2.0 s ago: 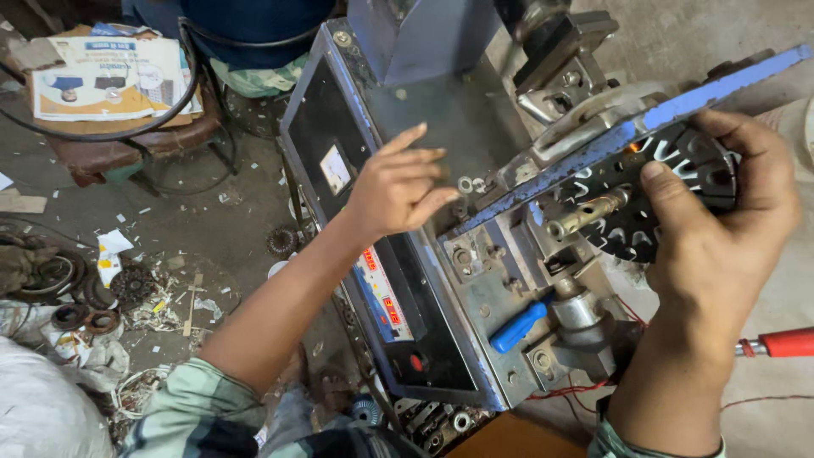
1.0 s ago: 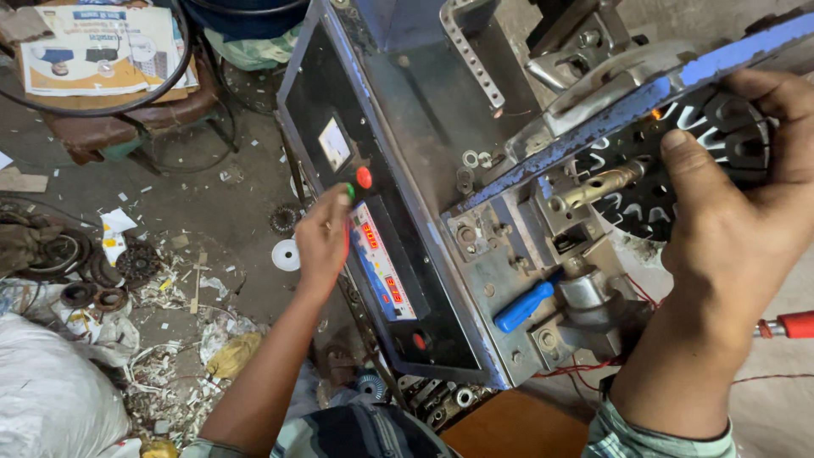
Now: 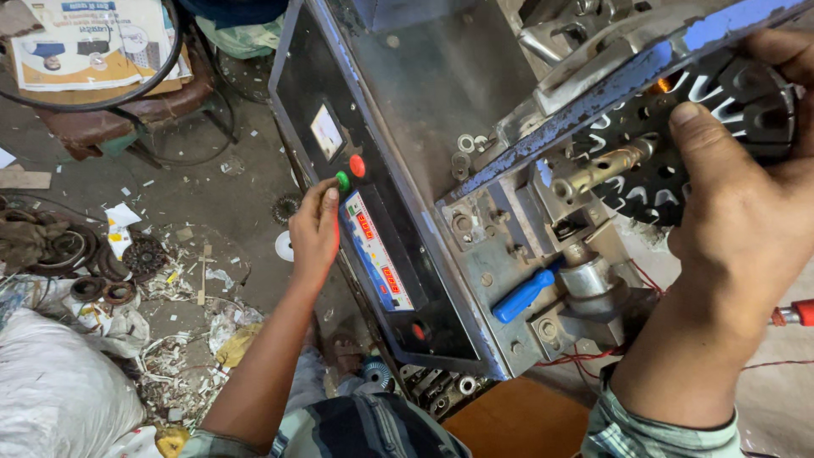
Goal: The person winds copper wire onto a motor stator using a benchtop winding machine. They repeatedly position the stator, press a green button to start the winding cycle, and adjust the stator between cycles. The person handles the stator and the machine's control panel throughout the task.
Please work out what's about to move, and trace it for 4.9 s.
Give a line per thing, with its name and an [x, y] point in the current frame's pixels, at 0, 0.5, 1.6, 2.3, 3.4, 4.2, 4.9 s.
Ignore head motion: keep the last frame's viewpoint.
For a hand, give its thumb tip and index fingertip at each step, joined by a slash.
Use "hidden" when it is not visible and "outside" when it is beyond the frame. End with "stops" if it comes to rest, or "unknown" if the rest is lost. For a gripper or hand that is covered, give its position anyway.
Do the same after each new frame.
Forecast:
left hand: [334, 189]/[332, 180] [576, 152]/[583, 132] [598, 129]/[635, 127] [596, 127]/[636, 130] [595, 127]/[630, 127] [603, 128]/[632, 128] [609, 127]/[634, 130]
right hand: [679, 128]/[744, 68] [677, 104]/[745, 54] [678, 131]/[742, 79] [680, 136]/[745, 76] [678, 136]/[743, 75] [680, 145]/[741, 94] [681, 145]/[736, 94]

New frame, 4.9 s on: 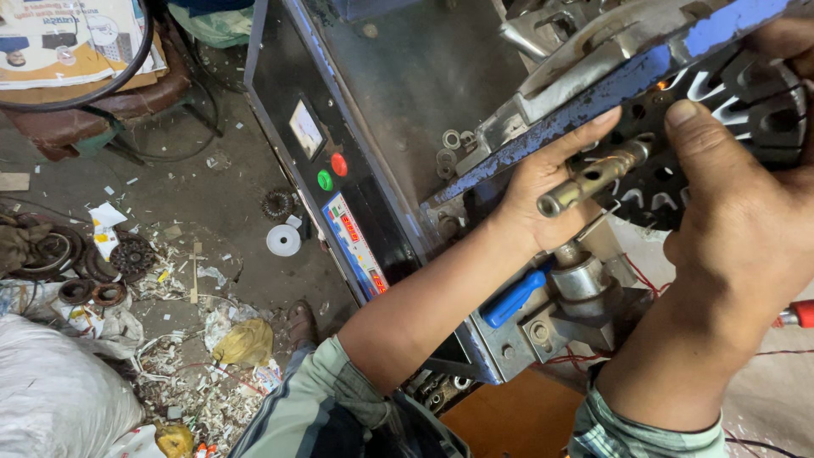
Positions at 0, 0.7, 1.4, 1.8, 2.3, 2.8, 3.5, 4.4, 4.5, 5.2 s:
black slotted motor stator with shaft: [680, 140] [678, 138] [674, 140] [678, 138] [676, 140] [683, 142] [673, 141] [665, 141] stops
left hand: [601, 119]/[626, 121] [603, 125]/[625, 116] [586, 125]/[615, 123] [587, 129]/[624, 125] [584, 129]/[616, 128] [591, 130]/[619, 128] [589, 128]/[623, 126] [570, 127]/[613, 121] stops
right hand: [676, 140]/[737, 84] [671, 138]/[738, 79] [668, 131]/[738, 68] [672, 142]/[739, 86] [672, 135]/[738, 86] [672, 144]/[742, 87] [664, 125]/[744, 65] [661, 118]/[734, 64] stops

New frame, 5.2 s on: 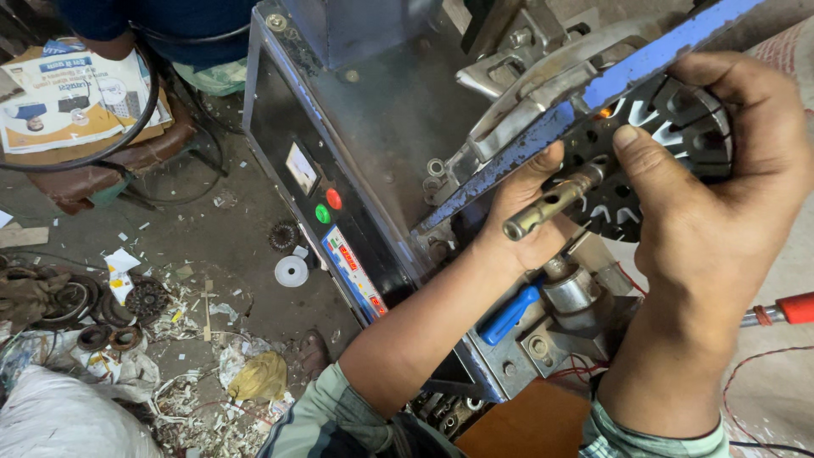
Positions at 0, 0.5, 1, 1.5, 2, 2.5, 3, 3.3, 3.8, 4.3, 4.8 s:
black slotted motor stator with shaft: [636, 155] [637, 154] [636, 154] [631, 155] [605, 147] stops
rotating metal winding arm with counterweight: [496, 23] [496, 23] [496, 23] [496, 23] [496, 23] outside outside outside outside outside outside
left hand: [552, 149]/[589, 140] [555, 148]/[589, 142] [554, 148]/[583, 141] [546, 169]/[597, 172] outside outside outside [406, 50]/[414, 26] [574, 203]/[534, 115] outside [422, 197]/[419, 178]
right hand: [624, 143]/[685, 91] [623, 140]/[690, 87] [620, 141]/[683, 87] [621, 131]/[684, 69] [607, 121]/[652, 60] [607, 116]/[647, 56] [609, 113]/[648, 49] [608, 117]/[649, 53] [605, 119]/[647, 54] [600, 117]/[644, 49] [604, 122]/[647, 58]

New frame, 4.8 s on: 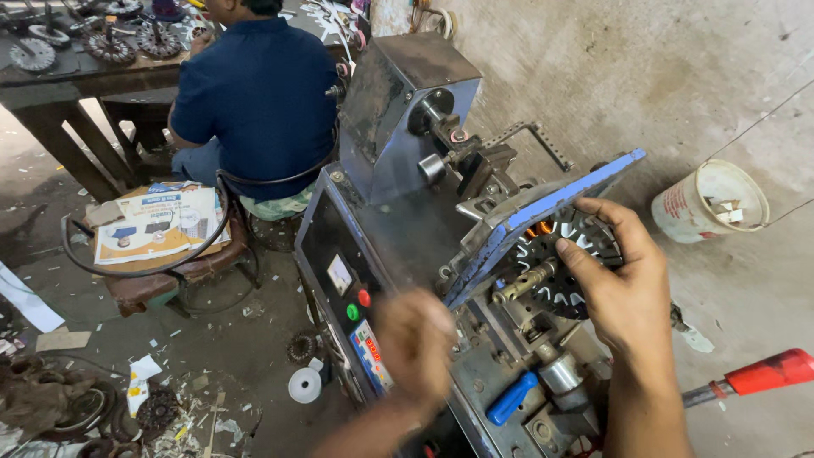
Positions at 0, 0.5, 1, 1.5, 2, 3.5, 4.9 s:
black slotted motor stator with shaft: [566, 262] [578, 282] [574, 312] [584, 308] [584, 303] [583, 290] [588, 270]
left hand: [436, 296]/[434, 283] [534, 303]/[511, 252] [539, 292]/[543, 258] [557, 270]/[577, 247] [562, 302]/[576, 282] [529, 258]/[558, 256] [533, 260]/[544, 249]
right hand: [562, 246]/[580, 207] [582, 275]/[605, 233] [586, 324]/[616, 288] [608, 300]/[626, 281] [607, 294]/[627, 275] [618, 258]/[620, 242] [598, 227]/[601, 209]

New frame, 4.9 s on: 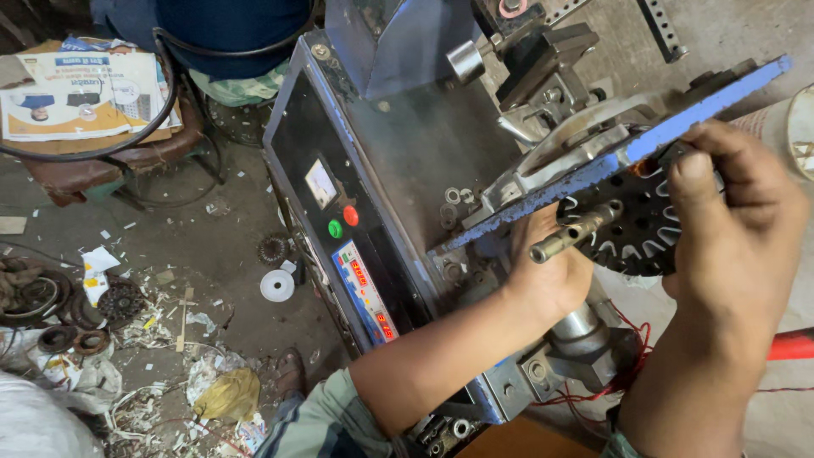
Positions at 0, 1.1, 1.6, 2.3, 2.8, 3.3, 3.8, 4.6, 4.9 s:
black slotted motor stator with shaft: [632, 206] [631, 207] [630, 208] [629, 210] [643, 205] [644, 208] [649, 212] [652, 213] [646, 211]
left hand: [556, 185]/[571, 173] [372, 245]/[349, 212] [388, 255]/[332, 206] [370, 237]/[352, 215] [570, 203]/[579, 212] [579, 194]/[599, 190] [581, 206]/[602, 207] [574, 204]/[591, 207] [569, 204]/[581, 196]
right hand: [686, 157]/[687, 132] [685, 173]/[674, 162] unknown

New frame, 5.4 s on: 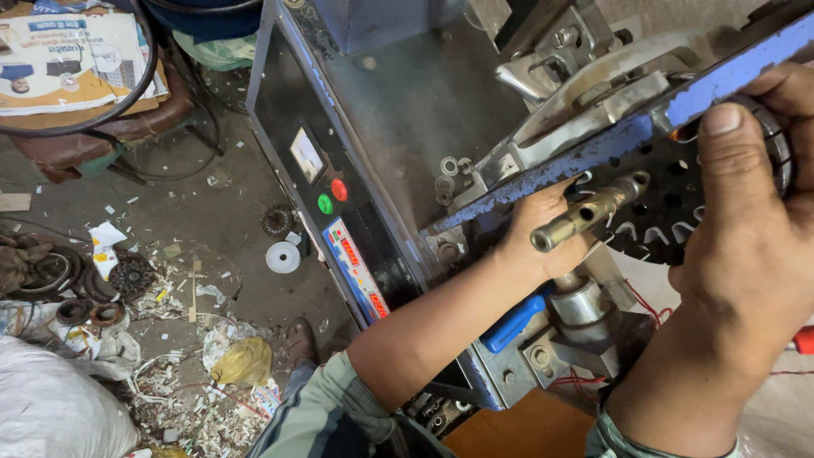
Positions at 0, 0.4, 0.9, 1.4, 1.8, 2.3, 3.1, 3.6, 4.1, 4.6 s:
left hand: [577, 167]/[607, 170] [567, 163]/[598, 158] [571, 170]/[602, 168] [591, 179]/[610, 175] [583, 181]/[597, 174] [563, 162]/[599, 157] [566, 164]/[601, 156] [575, 171]/[605, 163] [572, 174]/[602, 168] [563, 166]/[608, 169]
right hand: [719, 122]/[731, 99] [721, 122]/[731, 93] [726, 123]/[735, 80] [719, 121]/[749, 91] [706, 126]/[727, 104] [713, 130]/[737, 106] [708, 122]/[731, 99] [707, 125]/[730, 102] [702, 129]/[725, 110] [700, 126]/[725, 103]

